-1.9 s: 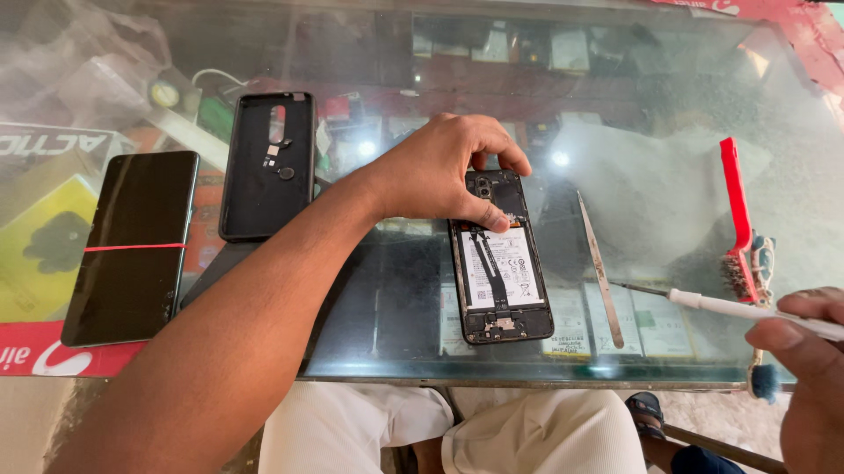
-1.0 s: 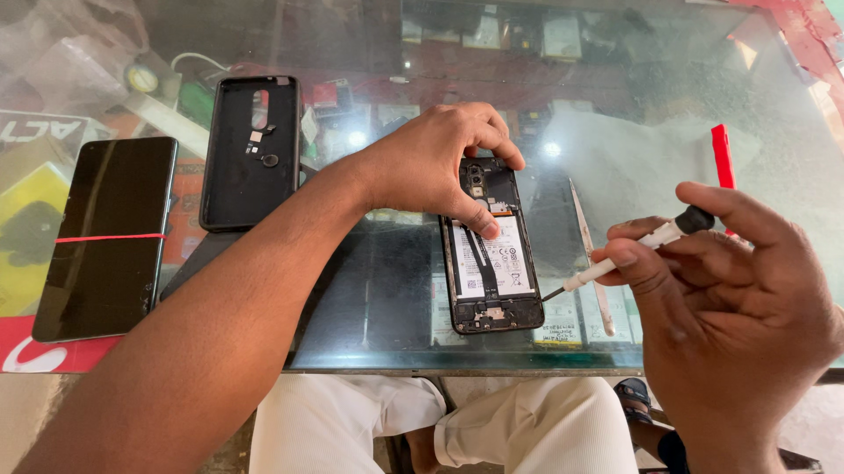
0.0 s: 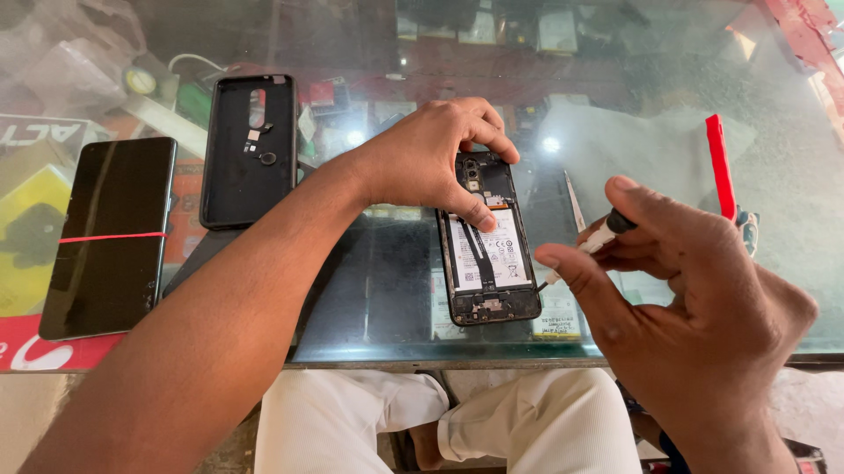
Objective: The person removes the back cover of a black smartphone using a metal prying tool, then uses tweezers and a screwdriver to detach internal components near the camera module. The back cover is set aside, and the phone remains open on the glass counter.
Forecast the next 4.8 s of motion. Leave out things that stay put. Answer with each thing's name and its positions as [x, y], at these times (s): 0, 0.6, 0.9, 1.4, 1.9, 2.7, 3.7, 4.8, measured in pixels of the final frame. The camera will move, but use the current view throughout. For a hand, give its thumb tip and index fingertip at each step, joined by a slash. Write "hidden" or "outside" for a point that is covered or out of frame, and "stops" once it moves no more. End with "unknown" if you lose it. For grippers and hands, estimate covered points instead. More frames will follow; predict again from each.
white precision screwdriver with black cap: [585, 250] [580, 237] [574, 231] [578, 245] [586, 238] [587, 252] [598, 249] [598, 259]
right hand: [553, 244]/[619, 185] [560, 241]/[610, 174] [552, 238]/[596, 177] [563, 234]/[604, 166] [570, 234]/[643, 185] [565, 276]/[648, 207] [557, 273]/[664, 203] [556, 268]/[667, 217]

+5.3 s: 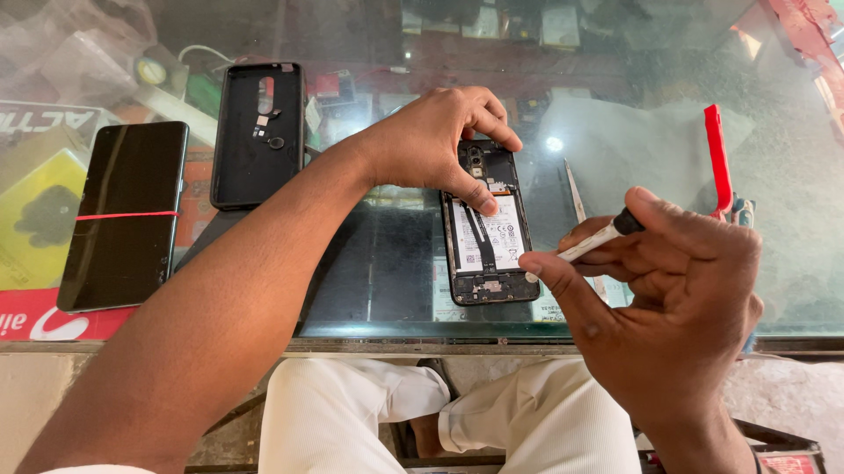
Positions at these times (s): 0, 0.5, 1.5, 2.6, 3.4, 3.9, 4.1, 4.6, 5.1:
white precision screwdriver with black cap: [587, 245] [556, 263] [559, 248] [560, 252] [556, 256] [635, 236] [624, 234] [604, 237] [588, 249]
right hand: [546, 253]/[649, 202] [538, 276]/[590, 222] [534, 271]/[601, 196] [537, 277]/[599, 203] [547, 270]/[612, 204] [616, 227]/[729, 198] [604, 235]/[711, 208] [574, 252]/[686, 203] [575, 268]/[668, 209]

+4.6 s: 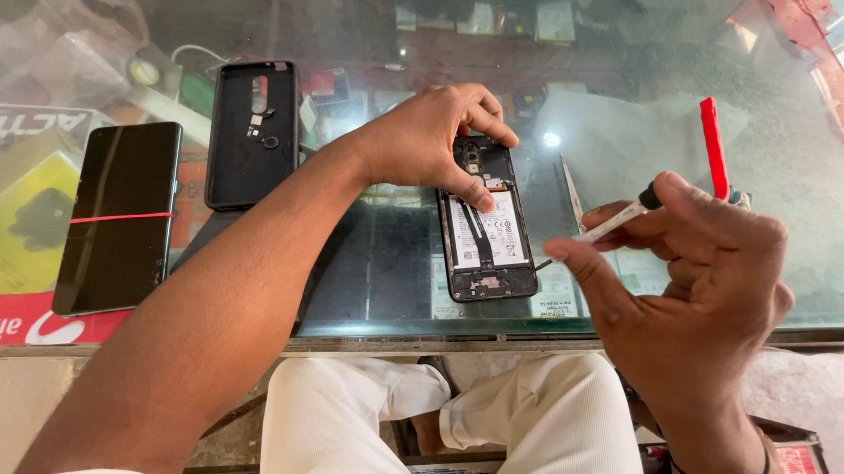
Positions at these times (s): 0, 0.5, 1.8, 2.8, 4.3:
white precision screwdriver with black cap: [600, 230] [584, 243] [680, 172] [557, 69] [548, 76]
left hand: [485, 218]/[511, 146] [482, 216]/[511, 145] [472, 147]/[506, 142] [474, 151]/[497, 141] [486, 164]/[502, 145]
right hand: [571, 246]/[682, 195] [572, 262]/[664, 201] [681, 155]/[765, 135] [545, 66]/[610, 13] [522, 91]/[589, 14]

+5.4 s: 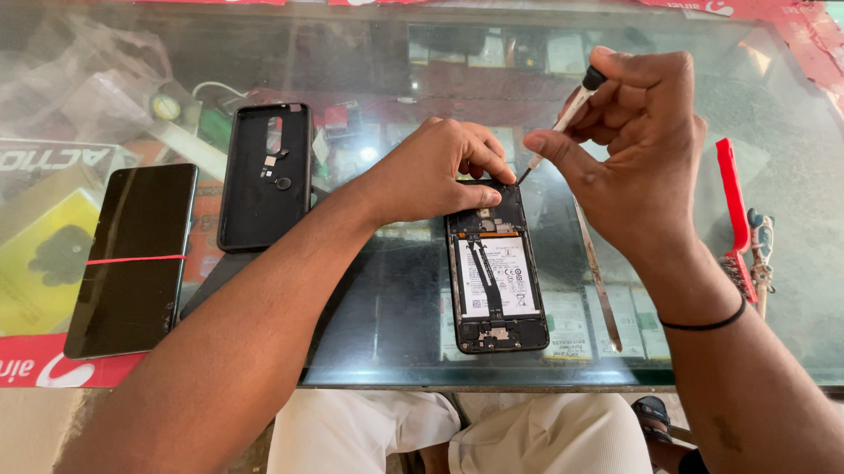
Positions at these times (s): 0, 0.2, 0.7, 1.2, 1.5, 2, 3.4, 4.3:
white precision screwdriver with black cap: [561, 125] [557, 129] [555, 126] [554, 123] [551, 123] [559, 117] [559, 119] [544, 117]
left hand: [498, 201]/[513, 185] [498, 203]/[514, 185] [498, 203]/[515, 188] [498, 204]/[514, 186] [500, 204]/[516, 187] [498, 201]/[514, 183] [497, 202]/[503, 145] [500, 202]/[507, 145]
right hand: [533, 137]/[601, 70] [543, 143]/[597, 81] [533, 148]/[598, 70] [525, 138]/[586, 65] [530, 146]/[591, 64] [539, 124]/[599, 61] [535, 131]/[615, 78] [512, 127]/[594, 74]

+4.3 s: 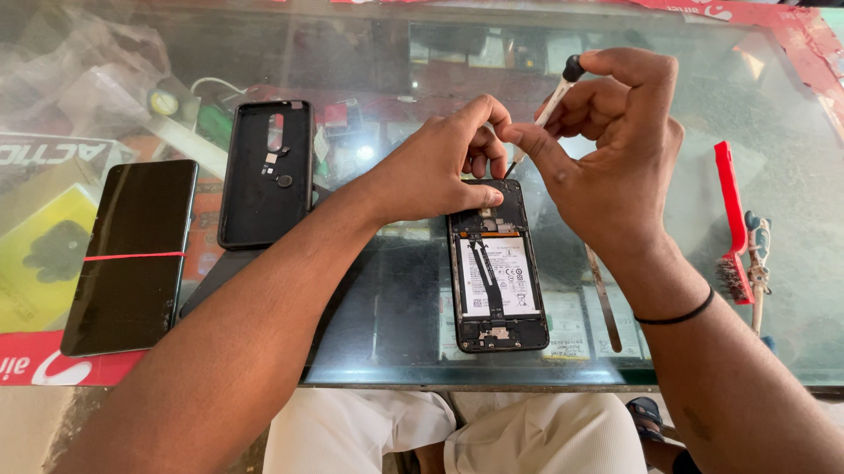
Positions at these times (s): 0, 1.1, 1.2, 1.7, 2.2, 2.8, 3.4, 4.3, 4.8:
white precision screwdriver with black cap: [545, 117] [533, 119] [535, 119] [540, 118] [536, 119] [542, 119] [562, 102] [497, 119] [491, 128]
left hand: [500, 202]/[507, 145] [499, 200]/[508, 143] [498, 200]/[507, 143] [498, 200]/[505, 142] [498, 200]/[505, 142] [497, 199]/[503, 139] [468, 161]/[490, 121] [450, 170]/[475, 120] [457, 178]/[476, 125]
right hand: [513, 127]/[596, 76] [510, 145]/[572, 71] [510, 146]/[573, 74] [503, 150]/[586, 79] [509, 152]/[578, 72] [515, 145]/[578, 73] [532, 126]/[620, 54] [479, 144]/[543, 64] [476, 148]/[528, 71]

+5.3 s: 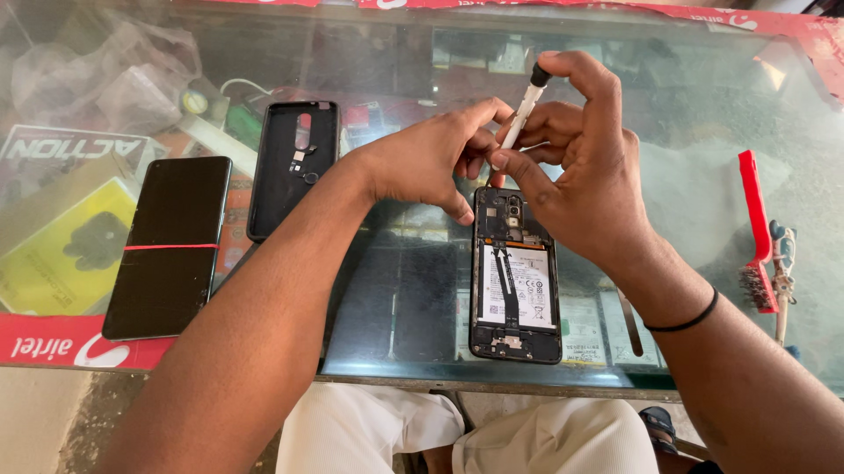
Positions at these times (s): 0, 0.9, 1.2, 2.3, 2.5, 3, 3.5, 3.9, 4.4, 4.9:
white precision screwdriver with black cap: [517, 125] [521, 137] [527, 132] [623, 84] [627, 81] [656, 188] [668, 241] stops
opened black smartphone with exposed battery: [516, 274] [543, 276] [544, 277] [534, 275] stops
worn toothbrush with blue bristles: [783, 294] [783, 294] [783, 294] [783, 294] [783, 294] [783, 294] [783, 294] [787, 302] outside hidden
left hand: [471, 227]/[514, 130] [489, 238]/[521, 142] [488, 239]/[521, 143] [500, 199]/[508, 159] [498, 201]/[506, 159] [504, 185]/[509, 161] [495, 189]/[504, 167] [485, 192]/[496, 169] [494, 188]/[502, 166] [496, 195]/[509, 178]
right hand: [498, 149]/[552, 69] [504, 164]/[556, 77] [495, 161]/[569, 82] [596, 113]/[690, 57] [598, 106]/[693, 59] [648, 204]/[653, 157] [744, 349]/[761, 341] [772, 331]/[800, 327] [803, 361]/[821, 343] [681, 451]/[668, 400]

